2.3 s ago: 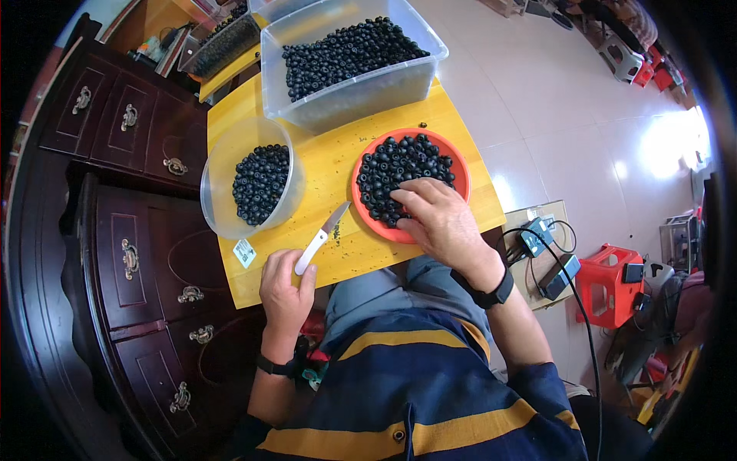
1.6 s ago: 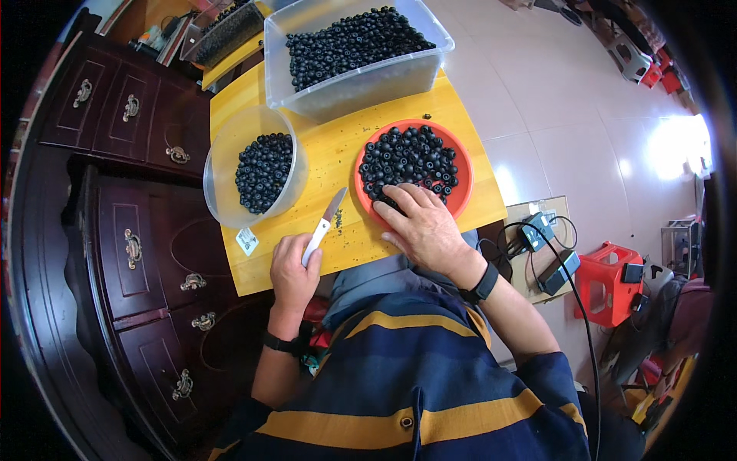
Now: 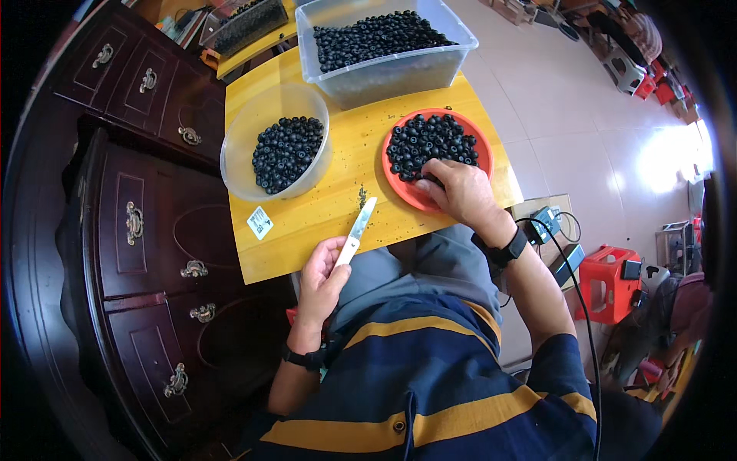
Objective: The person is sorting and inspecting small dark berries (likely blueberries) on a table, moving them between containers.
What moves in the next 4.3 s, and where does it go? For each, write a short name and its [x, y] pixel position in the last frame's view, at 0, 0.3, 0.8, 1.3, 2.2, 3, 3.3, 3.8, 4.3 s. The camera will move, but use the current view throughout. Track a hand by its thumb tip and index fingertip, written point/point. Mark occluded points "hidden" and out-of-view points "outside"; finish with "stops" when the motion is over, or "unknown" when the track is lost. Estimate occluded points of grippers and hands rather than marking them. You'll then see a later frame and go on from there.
small white-handled knife: [354, 239] [357, 249] [358, 240] [449, 247] [422, 228] [428, 240] [426, 250] [397, 235] [411, 246]
handful of dark berries: [432, 180] [444, 167] [498, 183] [463, 235] [440, 258] [449, 260] [448, 260] [450, 257] [443, 266]
left hand: [346, 265]/[347, 243] [352, 270]/[354, 255] [364, 257]/[364, 252] [454, 260]/[448, 245] [438, 235]/[433, 218] [436, 246]/[437, 226] [426, 247]/[432, 222] [397, 246]/[402, 245] [430, 257]/[416, 246]
right hand: [419, 187]/[431, 178] [431, 168]/[440, 160] [507, 146]/[490, 151] [480, 200]/[462, 200] [440, 223]/[423, 234] [440, 229]/[423, 233] [438, 227]/[428, 232] [448, 223]/[439, 231] [432, 235]/[418, 237]

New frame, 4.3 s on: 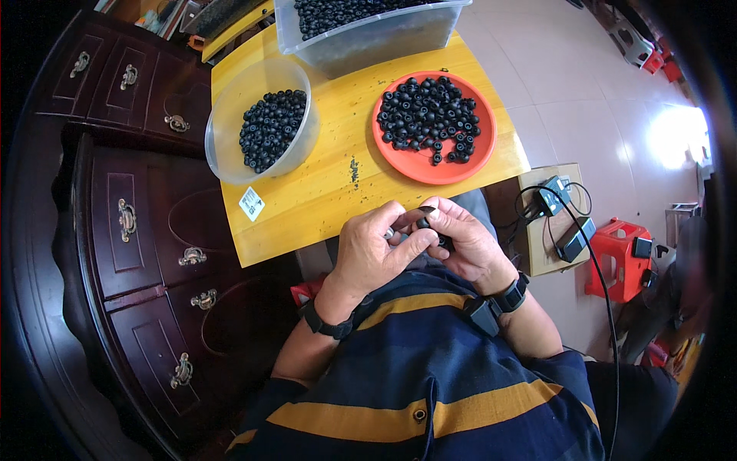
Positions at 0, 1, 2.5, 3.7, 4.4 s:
small white-handled knife: [409, 220] [393, 213] [271, 163] [391, 222] [384, 224]
handful of dark berries: [444, 242] [442, 241] [434, 215] [430, 240] [427, 242]
left hand: [430, 232]/[415, 220] [421, 224]/[404, 221] [292, 149]/[271, 131] [402, 226]/[393, 223] [409, 237]/[389, 228]
right hand: [432, 208]/[417, 210] [428, 206]/[421, 211] [437, 178]/[418, 187] [411, 216]/[411, 214] [415, 206]/[407, 212]

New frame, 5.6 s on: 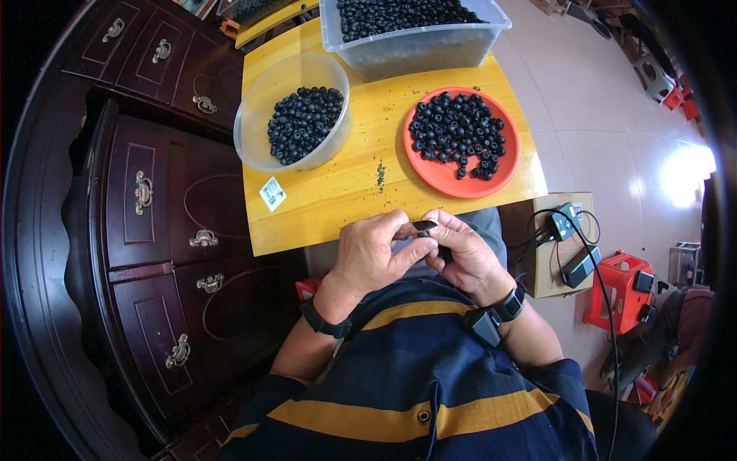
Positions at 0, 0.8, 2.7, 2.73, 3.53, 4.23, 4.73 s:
handful of dark berries: [444, 254] [449, 251] [444, 238] [444, 238] [445, 245] [451, 243] [448, 248]
left hand: [436, 244]/[407, 236] [434, 239]/[410, 239] [423, 240]/[422, 226] [422, 239]/[421, 225] [421, 225]/[417, 220] [430, 224]/[416, 220] [440, 239]/[412, 227]
right hand: [431, 221]/[427, 221] [436, 215]/[432, 221] [449, 202]/[414, 202] [449, 202]/[416, 203] [435, 209]/[427, 215] [441, 205]/[433, 208] [438, 214]/[429, 213]

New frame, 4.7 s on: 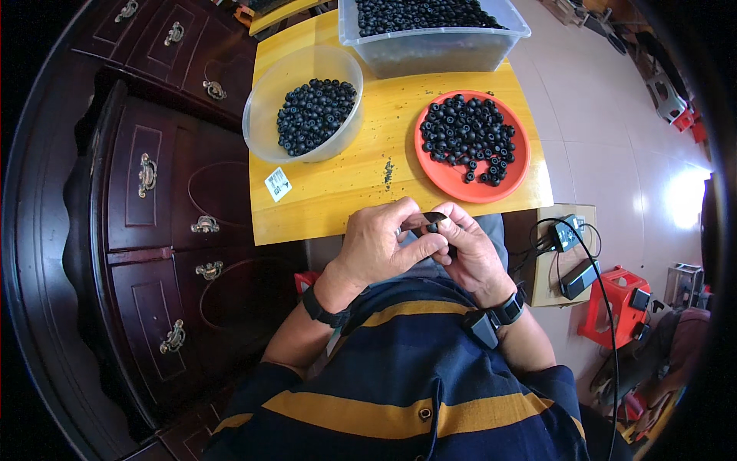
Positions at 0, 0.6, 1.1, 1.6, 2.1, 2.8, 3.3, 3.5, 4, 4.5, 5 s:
small white-handled knife: [419, 221] [419, 221] [414, 217] [320, 160] [434, 230] [404, 212] [397, 208] [412, 213] [415, 214] [409, 212] [313, 156]
handful of dark berries: [451, 251] [450, 249] [447, 246] [440, 230] [449, 224] [447, 240] [448, 237] [446, 241] [445, 243] [446, 243] [440, 234]
left hand: [444, 241]/[417, 227] [440, 235]/[411, 225] [433, 228]/[418, 215] [356, 150]/[339, 125] [435, 236]/[433, 213] [422, 222]/[422, 212] [421, 216]/[413, 214] [433, 225]/[412, 219] [437, 227]/[414, 219] [431, 225]/[414, 221] [351, 149]/[333, 122]
right hand: [444, 216]/[435, 215] [439, 218]/[432, 215] [437, 212]/[430, 214] [448, 196]/[427, 200] [460, 189]/[419, 189] [438, 207]/[432, 214] [445, 205]/[435, 207] [442, 207]/[431, 208] [438, 211]/[432, 211] [440, 209]/[435, 213] [445, 201]/[417, 205]

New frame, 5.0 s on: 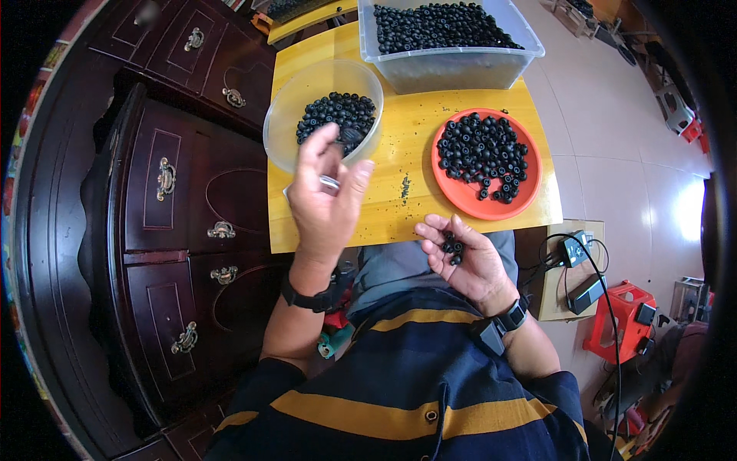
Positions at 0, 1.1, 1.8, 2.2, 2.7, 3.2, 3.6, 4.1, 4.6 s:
small white-handled knife: [334, 171] [430, 232] [407, 220] [422, 232] [429, 236] [419, 235] [303, 180] [439, 240] [408, 227]
left hand: [371, 165]/[354, 138] [434, 235]/[428, 226] [429, 231]/[427, 230] [443, 246]/[423, 237] [445, 244]/[425, 240] [442, 239]/[433, 227] [332, 155]/[305, 127] [431, 238]/[442, 221] [431, 234]/[440, 220]
right hand: [458, 217]/[430, 220] [449, 225]/[441, 226] [450, 227]/[442, 229] [448, 227]/[439, 227] [447, 227]/[440, 228] [449, 223]/[442, 226] [466, 206]/[428, 211] [463, 207]/[424, 214] [446, 222]/[430, 217]

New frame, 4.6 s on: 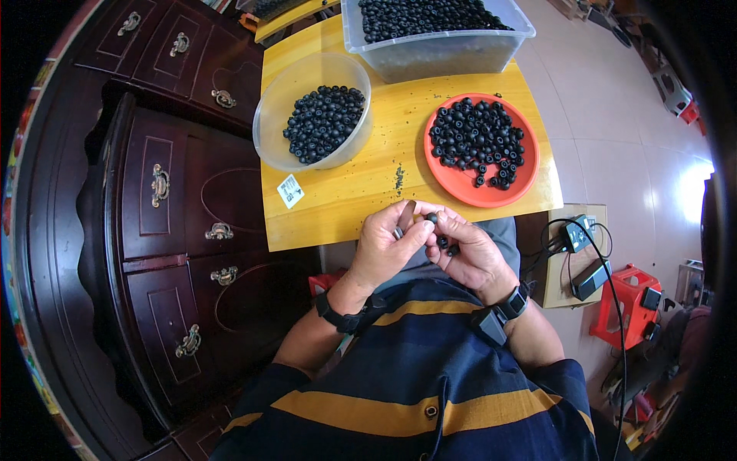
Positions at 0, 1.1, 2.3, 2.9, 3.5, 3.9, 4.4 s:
small white-handled knife: [404, 219] [417, 221] [408, 210] [400, 204] [436, 241] [422, 226] [401, 219]
left hand: [428, 225]/[437, 211] [440, 235]/[416, 229] [432, 220]/[421, 218] [412, 205]/[404, 203] [437, 249]/[439, 227] [428, 232]/[422, 219] [427, 230]/[426, 229]
right hand: [443, 212]/[427, 208] [444, 214]/[439, 218] [445, 213]/[442, 220] [442, 215]/[433, 217] [457, 197]/[419, 197] [439, 219]/[428, 217] [443, 221]/[441, 227]

